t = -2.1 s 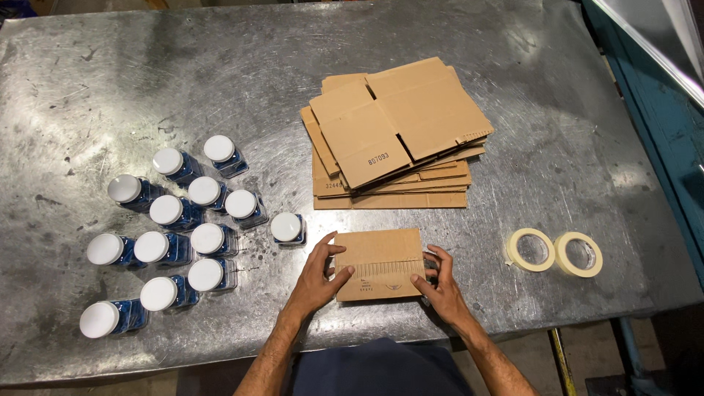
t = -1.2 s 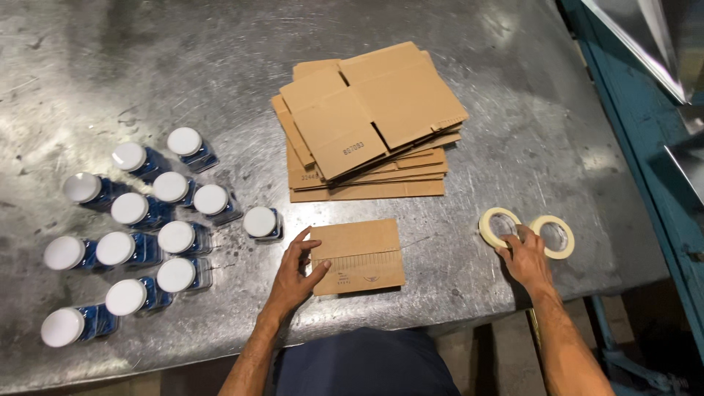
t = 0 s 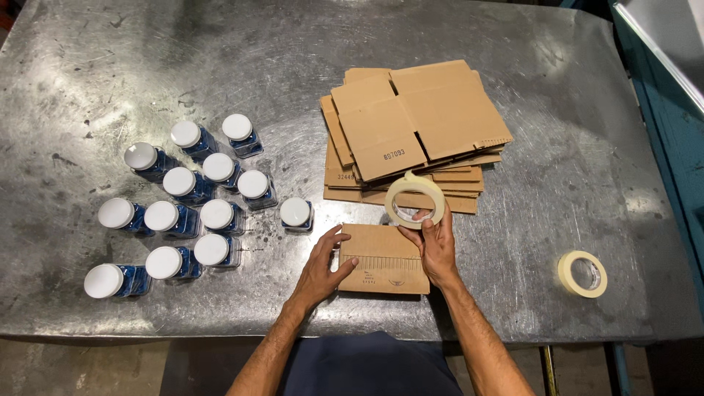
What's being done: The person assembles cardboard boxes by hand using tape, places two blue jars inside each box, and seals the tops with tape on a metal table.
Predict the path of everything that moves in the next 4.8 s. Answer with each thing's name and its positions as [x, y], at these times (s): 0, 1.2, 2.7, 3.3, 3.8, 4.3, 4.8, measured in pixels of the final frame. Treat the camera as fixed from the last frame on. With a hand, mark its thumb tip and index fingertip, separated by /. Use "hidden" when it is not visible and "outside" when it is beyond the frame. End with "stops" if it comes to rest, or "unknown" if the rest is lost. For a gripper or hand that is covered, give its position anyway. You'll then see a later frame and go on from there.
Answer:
masking tape roll: [415, 202] [388, 228] [382, 253] stops
left hand: [357, 260]/[350, 238] [355, 218]/[353, 219] [333, 243]/[334, 248] [334, 244]/[335, 248] [333, 247]/[336, 254] [338, 252]/[337, 254] [341, 251]/[333, 245]
right hand: [431, 217]/[441, 196] [394, 244]/[402, 220] [393, 261]/[400, 258] [394, 259]/[397, 256] [397, 260]/[399, 253] [396, 261]/[395, 252] [390, 259]/[390, 240]

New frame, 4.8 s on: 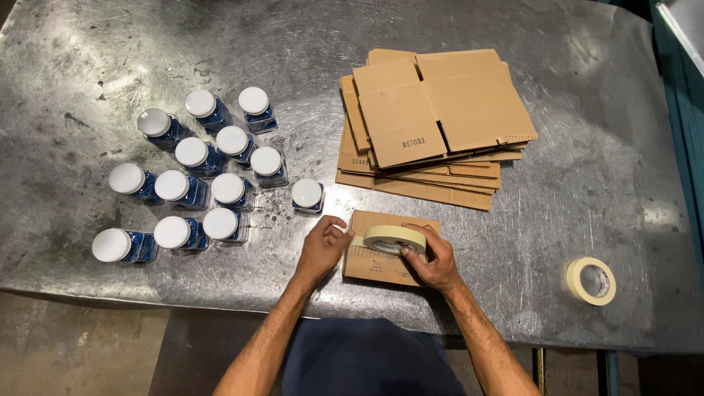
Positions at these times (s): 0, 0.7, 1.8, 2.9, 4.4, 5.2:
masking tape roll: [394, 240] [433, 248] [465, 260] [464, 260] [469, 261] [501, 281]
left hand: [352, 237]/[344, 230] [355, 239]/[346, 233] [370, 247]/[372, 242] [395, 274]/[375, 235] [445, 250]/[437, 245] [449, 252]/[443, 249]
right hand: [402, 250]/[404, 231] [446, 258]/[447, 236] [458, 264]/[452, 250] [457, 263]/[450, 250] [450, 250]/[445, 249] [494, 251]/[504, 236]

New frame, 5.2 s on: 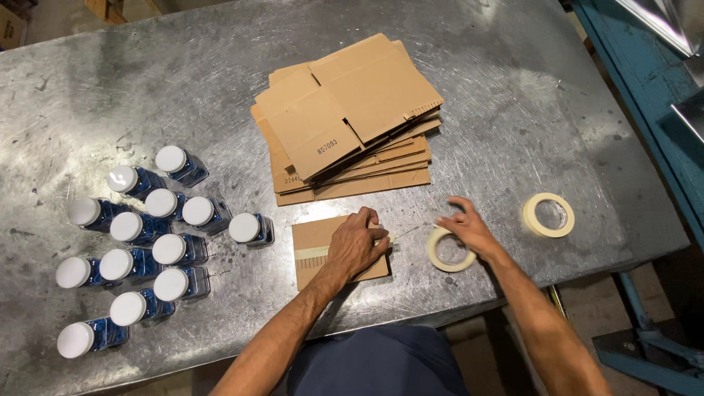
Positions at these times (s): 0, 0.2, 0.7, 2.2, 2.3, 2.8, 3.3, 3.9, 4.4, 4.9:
small brown cardboard box: [340, 251] [341, 251] [342, 251] [393, 220] [421, 207] [496, 156] [501, 151] stops
masking tape roll: [451, 249] [478, 252] stops
cardboard box with round stamp, marked 857093: [348, 106] [348, 106] [348, 106] [348, 106] [348, 106] [348, 106] [348, 106] [351, 109] [357, 156] [369, 272]
left hand: [387, 239]/[384, 238] [386, 241]/[385, 209] [384, 242]/[376, 195] [357, 221]/[343, 211] [393, 200]/[371, 189] [487, 144]/[451, 142] [475, 146]/[448, 135] [300, 163]/[283, 161] [290, 224]/[269, 207] [285, 322]/[287, 295]
right hand: [435, 223]/[443, 205] [469, 223]/[483, 207] [425, 227]/[425, 215] [434, 214]/[432, 201] [463, 201]/[462, 189] [549, 140]/[539, 134] [566, 117]/[560, 110] [422, 99]/[433, 83] [441, 155]/[449, 130] [446, 246]/[456, 217]

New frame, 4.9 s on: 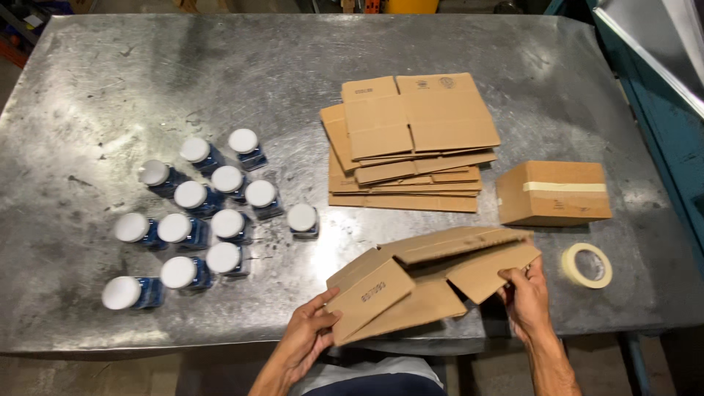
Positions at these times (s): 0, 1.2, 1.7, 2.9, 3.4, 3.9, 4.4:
cardboard box with round stamp, marked 857093: [431, 280] [369, 251] [367, 251] [366, 252] [364, 254] [366, 250] [367, 246]
left hand: [340, 313]/[338, 289] [285, 272]/[278, 252] [285, 272]/[274, 252] [333, 292]/[328, 269] [348, 259]/[339, 229] [334, 291]/[326, 254] [330, 266]/[295, 190]
right hand: [501, 272]/[513, 246] [463, 253]/[460, 234] [463, 251]/[461, 234] [431, 285]/[409, 259] [423, 247]/[405, 230] [432, 286]/[410, 256] [410, 271]/[437, 207]

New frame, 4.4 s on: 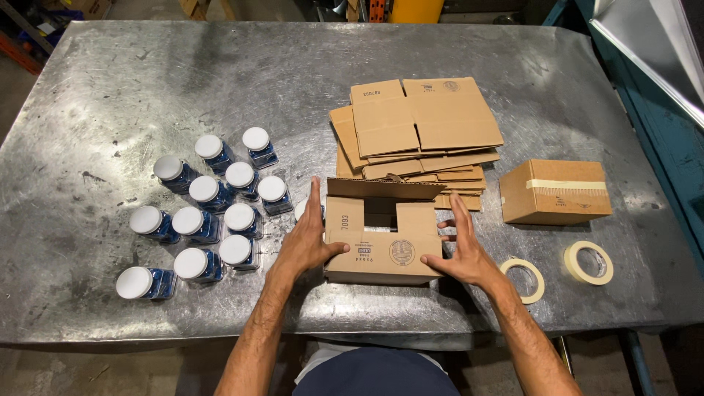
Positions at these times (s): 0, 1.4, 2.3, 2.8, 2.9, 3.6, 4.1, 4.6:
masking tape roll: [520, 282] [520, 282] [515, 250] [433, 180] [418, 182] [409, 181] [432, 176] [404, 181]
left hand: [349, 250]/[316, 177] [361, 252]/[356, 225] [361, 252]/[357, 225] [361, 252]/[357, 226] [361, 252]/[357, 225] [368, 248]/[364, 230] [382, 259]/[400, 231] [360, 236]/[367, 229]
right hand: [424, 257]/[450, 195] [534, 285]/[546, 269] [522, 261]/[531, 256] [440, 201]/[447, 185] [432, 200]/[433, 186] [422, 198]/[419, 195] [434, 199]/[431, 191] [415, 199]/[412, 194]

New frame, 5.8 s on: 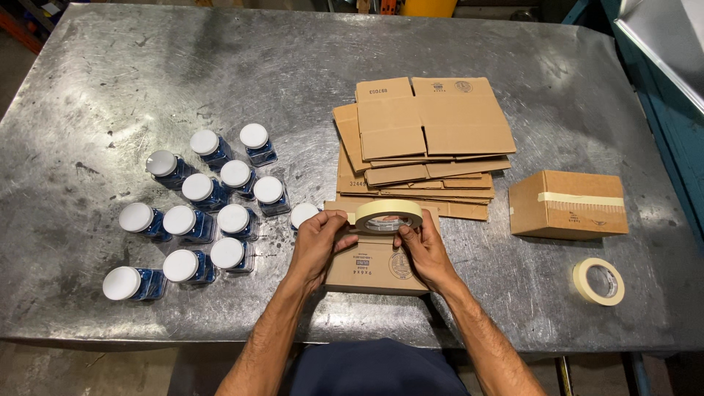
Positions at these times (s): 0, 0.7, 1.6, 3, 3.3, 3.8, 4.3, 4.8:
masking tape roll: [388, 216] [387, 225] [366, 240] [383, 245] [428, 247] [491, 249] [486, 250] [473, 253]
left hand: [349, 214]/[352, 216] [346, 223]/[345, 227] [317, 234]/[319, 239] [336, 237]/[320, 232] [337, 238]/[320, 233] [338, 238]/[321, 233] [339, 237]/[322, 234] [343, 241]/[330, 233]
right hand: [404, 227]/[402, 217] [390, 247]/[389, 232] [383, 248]/[382, 239] [402, 254]/[399, 242] [448, 258]/[446, 248] [478, 252]/[475, 238] [471, 249]/[468, 240] [459, 250]/[457, 242]

